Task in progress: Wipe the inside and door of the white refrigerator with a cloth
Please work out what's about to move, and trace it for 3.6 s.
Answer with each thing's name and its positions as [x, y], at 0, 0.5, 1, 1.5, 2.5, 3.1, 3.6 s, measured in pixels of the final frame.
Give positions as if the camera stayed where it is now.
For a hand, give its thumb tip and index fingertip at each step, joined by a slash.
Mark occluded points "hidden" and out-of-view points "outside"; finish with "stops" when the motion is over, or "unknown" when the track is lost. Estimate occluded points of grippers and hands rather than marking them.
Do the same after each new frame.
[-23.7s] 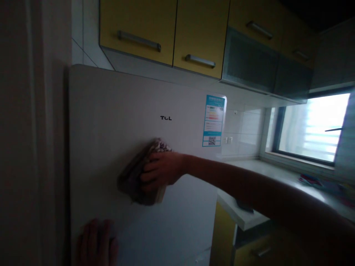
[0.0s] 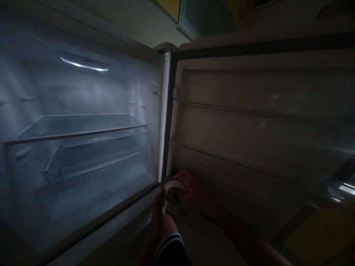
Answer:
grey patterned cloth: [176, 194] [208, 226] [189, 209] [199, 209] [198, 175] [190, 166] [188, 195]
right hand: [174, 192]/[170, 183] [217, 253]/[203, 232] [205, 223]/[188, 208] [202, 220]/[198, 206] [203, 185]/[196, 180] [190, 176]/[187, 162] [187, 194]/[179, 193]

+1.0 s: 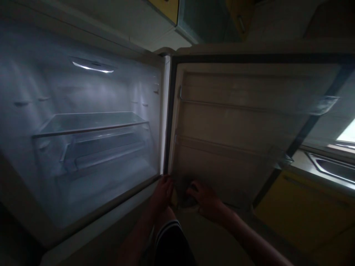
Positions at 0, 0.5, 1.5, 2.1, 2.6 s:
grey patterned cloth: [187, 195] [196, 195] [196, 166] [189, 159] [187, 184]
left hand: [172, 182]/[175, 181] [180, 191]/[178, 186] [177, 155]/[174, 141] [178, 150]/[176, 134] [177, 150]/[175, 134]
right hand: [201, 206]/[187, 194] [199, 204]/[196, 193] [200, 175]/[194, 171] [189, 168]/[186, 155] [186, 183]/[179, 183]

